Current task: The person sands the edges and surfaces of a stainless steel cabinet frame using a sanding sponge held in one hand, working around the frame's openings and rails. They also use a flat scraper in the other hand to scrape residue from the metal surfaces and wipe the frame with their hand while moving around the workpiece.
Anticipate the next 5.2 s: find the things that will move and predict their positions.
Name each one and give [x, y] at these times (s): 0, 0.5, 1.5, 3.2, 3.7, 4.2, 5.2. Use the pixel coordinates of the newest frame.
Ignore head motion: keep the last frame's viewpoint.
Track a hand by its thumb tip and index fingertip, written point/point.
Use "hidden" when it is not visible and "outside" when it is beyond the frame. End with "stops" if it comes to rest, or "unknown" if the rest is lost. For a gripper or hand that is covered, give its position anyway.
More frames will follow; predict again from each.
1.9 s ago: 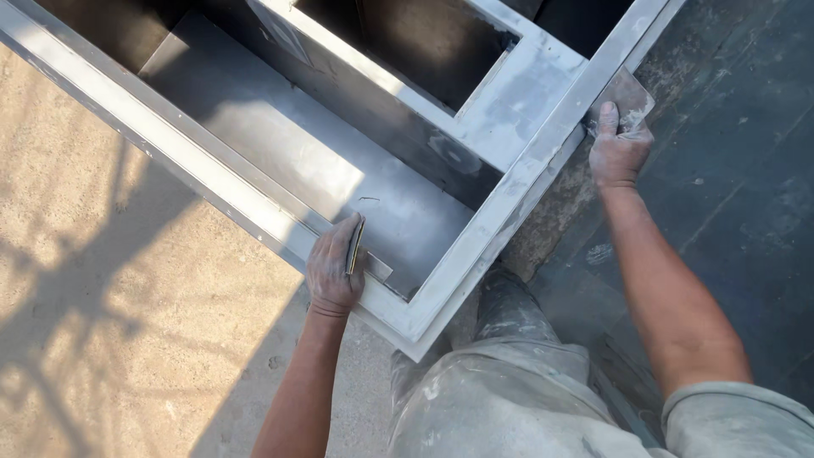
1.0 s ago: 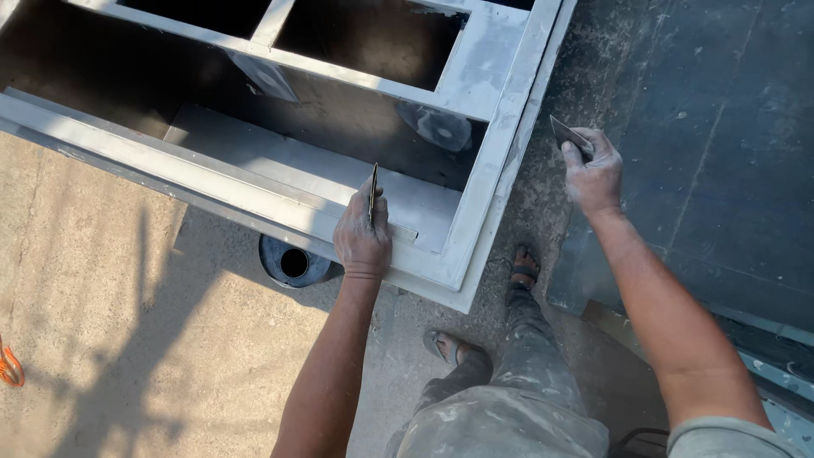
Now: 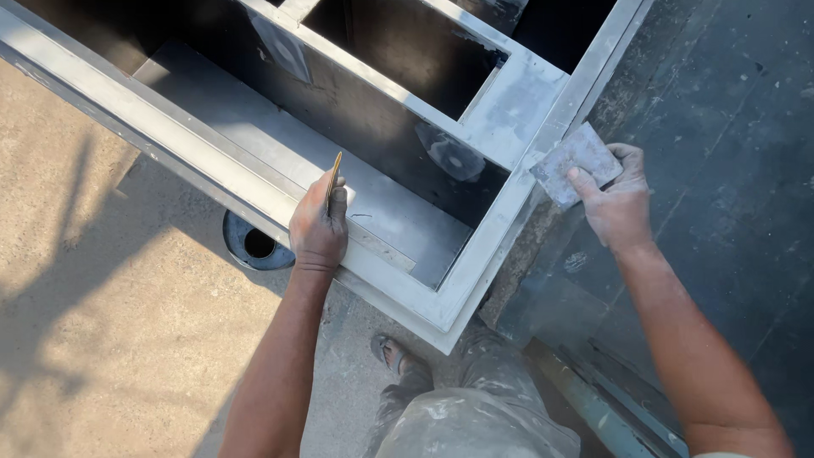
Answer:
folded dark sandpaper with yellow edge: [333, 182] [339, 190] [201, 166] hidden [329, 183] [312, 187] [227, 160]
flat metal scraper: [575, 165] [450, 268] [484, 255] [475, 264] [433, 241] [558, 198] [332, 239]
left hand: [348, 184]/[341, 171] [348, 192]/[332, 177] [206, 164]/[213, 137] unknown
right hand: [572, 165]/[601, 143] [466, 248]/[465, 206] [472, 271]/[483, 240] [449, 242]/[465, 256] [435, 238]/[456, 259] [541, 218]/[542, 207] [338, 256]/[335, 238]

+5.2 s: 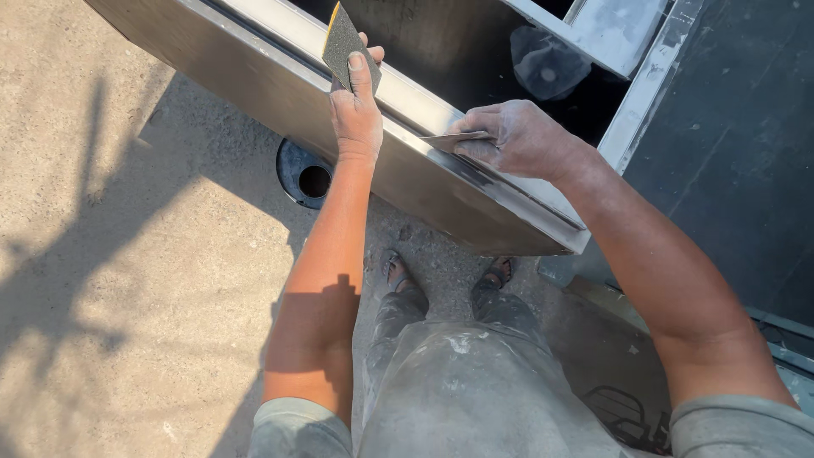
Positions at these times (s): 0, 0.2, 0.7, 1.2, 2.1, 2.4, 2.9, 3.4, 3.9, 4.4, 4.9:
folded dark sandpaper with yellow edge: [348, 51] [368, 74] [372, 65] [375, 55] [545, 175] [552, 172] [546, 162] [533, 195] [513, 169] [514, 191] [521, 202]
flat metal scraper: [458, 140] [482, 166] [507, 122] [574, 213] [520, 300] [513, 276] [514, 273] [476, 275] [462, 284] [480, 273] [521, 290]
left hand: [364, 50]/[376, 29] [380, 67]/[380, 42] [385, 54]/[386, 38] [389, 53]/[390, 36] [529, 178]/[571, 161] [547, 178]/[575, 162] [544, 174]/[571, 154] [533, 200]/[563, 171] [511, 173]/[534, 147] [518, 183]/[541, 165] [512, 193]/[556, 174]
right hand: [466, 157]/[458, 140] [500, 186]/[486, 166] [503, 179]/[476, 159] [585, 245]/[577, 220] [540, 279]/[523, 276] [545, 269]/[529, 263] [530, 269]/[533, 273] [485, 267]/[482, 264] [482, 269]/[477, 265] [487, 269]/[486, 268] [541, 298]/[550, 277]

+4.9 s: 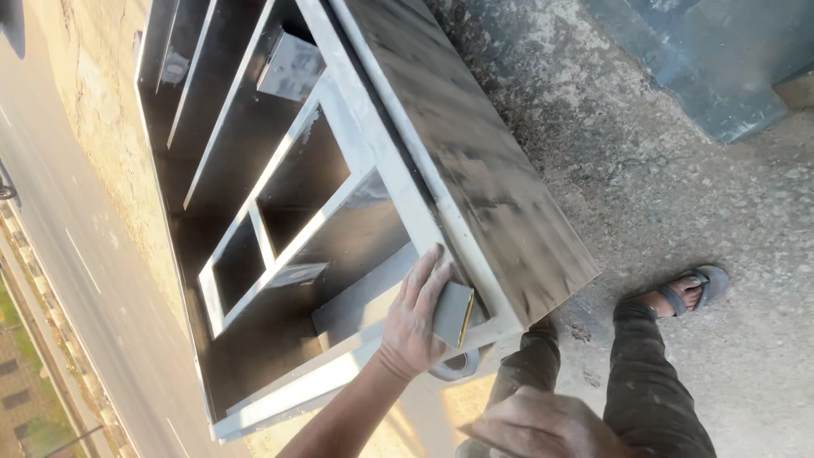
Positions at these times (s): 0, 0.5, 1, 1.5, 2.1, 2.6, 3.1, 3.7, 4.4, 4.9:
folded dark sandpaper with yellow edge: [454, 314] [444, 298] [426, 265] outside [345, 450] [184, 451] [240, 389] [240, 376] [206, 378] [223, 372]
flat metal scraper: [490, 439] [436, 163] [627, 329] [326, 407] [447, 329] [343, 392] [301, 417] [293, 406] [241, 410] [264, 390]
left hand: [446, 311]/[441, 265] [446, 297]/[417, 251] [437, 274]/[381, 256] outside [349, 455]/[337, 426] [188, 451]/[185, 420] [244, 391]/[225, 376] [239, 386]/[240, 363] [212, 381]/[193, 367] [232, 375]/[209, 360]
right hand: [534, 403]/[525, 364] [443, 195]/[437, 186] [614, 332]/[612, 310] [327, 402]/[328, 386] [440, 331]/[450, 311] [338, 390]/[344, 382] [293, 411]/[303, 402] [289, 404]/[297, 400] [237, 419]/[243, 406] [259, 399]/[271, 386]

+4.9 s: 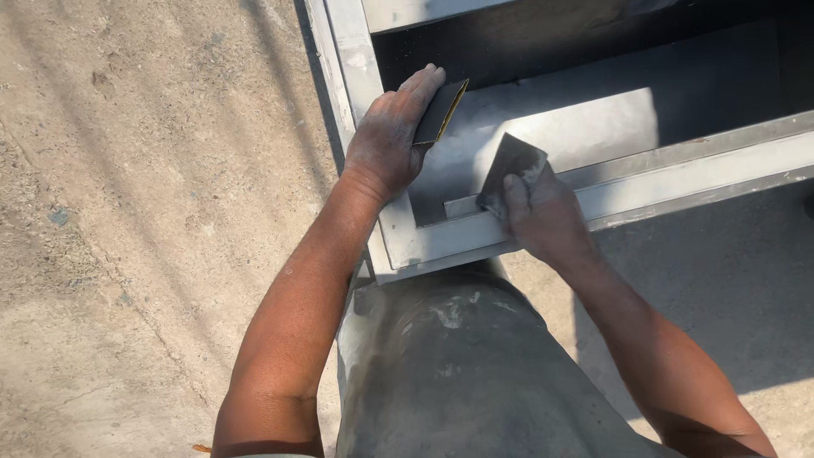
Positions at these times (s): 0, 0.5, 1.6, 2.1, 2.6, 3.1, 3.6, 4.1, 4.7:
folded dark sandpaper with yellow edge: [441, 112] [445, 123] hidden hidden [466, 104] [451, 182] [367, 174] [359, 187] [348, 189]
flat metal scraper: [511, 174] [703, 126] [747, 172] outside outside outside [524, 135] [417, 6] [419, 95]
right hand: [530, 185]/[533, 170] [688, 136]/[702, 144] outside outside outside [759, 132]/[739, 146] [521, 142]/[527, 143] [430, 24]/[423, 8] [429, 108]/[418, 93]

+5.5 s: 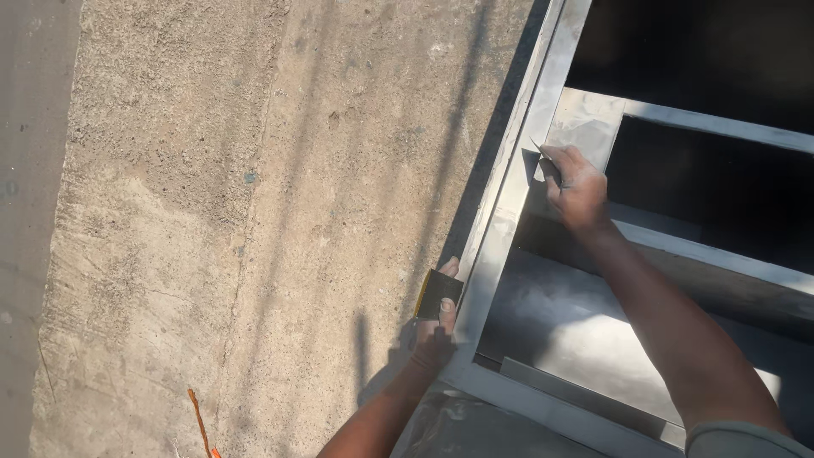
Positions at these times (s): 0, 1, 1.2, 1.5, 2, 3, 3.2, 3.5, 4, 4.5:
folded dark sandpaper with yellow edge: [439, 296] [371, 294] [385, 281] [414, 270] [517, 301] [478, 320] [473, 318] [481, 309] [539, 333] [513, 377]
flat metal scraper: [548, 163] [464, 436] outside outside [400, 391] outside outside outside [479, 386] [451, 389]
left hand: [449, 300]/[452, 272] [371, 295]/[398, 279] [383, 284]/[410, 271] [416, 280]/[450, 262] [515, 325]/[552, 314] [487, 331]/[526, 326] [485, 325]/[522, 322] [489, 317]/[522, 316] [524, 376]/[554, 392] [504, 389]/[538, 411]
right hand: [534, 173]/[527, 147] [494, 444]/[475, 411] outside outside [398, 384]/[408, 387] outside outside [618, 454]/outside [456, 371]/[471, 373] [461, 385]/[478, 396]

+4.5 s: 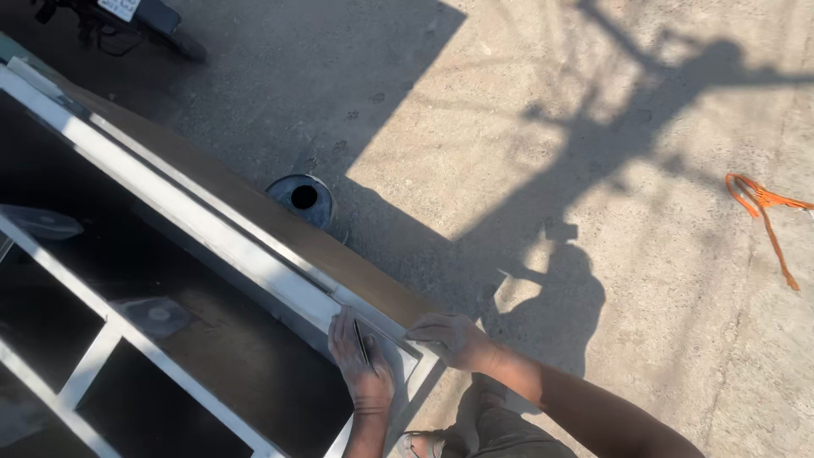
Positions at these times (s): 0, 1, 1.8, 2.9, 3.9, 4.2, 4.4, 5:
folded dark sandpaper with yellow edge: [364, 345] [348, 373] [380, 385] [385, 383] outside outside outside outside
flat metal scraper: [424, 340] [461, 376] [443, 348] [346, 277] [467, 437] outside outside outside
left hand: [374, 335]/[352, 311] [361, 360]/[326, 338] [392, 381]/[338, 363] [388, 379]/[347, 361] outside/[283, 432] outside outside outside
right hand: [414, 342]/[399, 331] [452, 392]/[438, 385] [441, 345]/[434, 340] [340, 276]/[341, 275] [474, 417]/[473, 400] outside outside outside

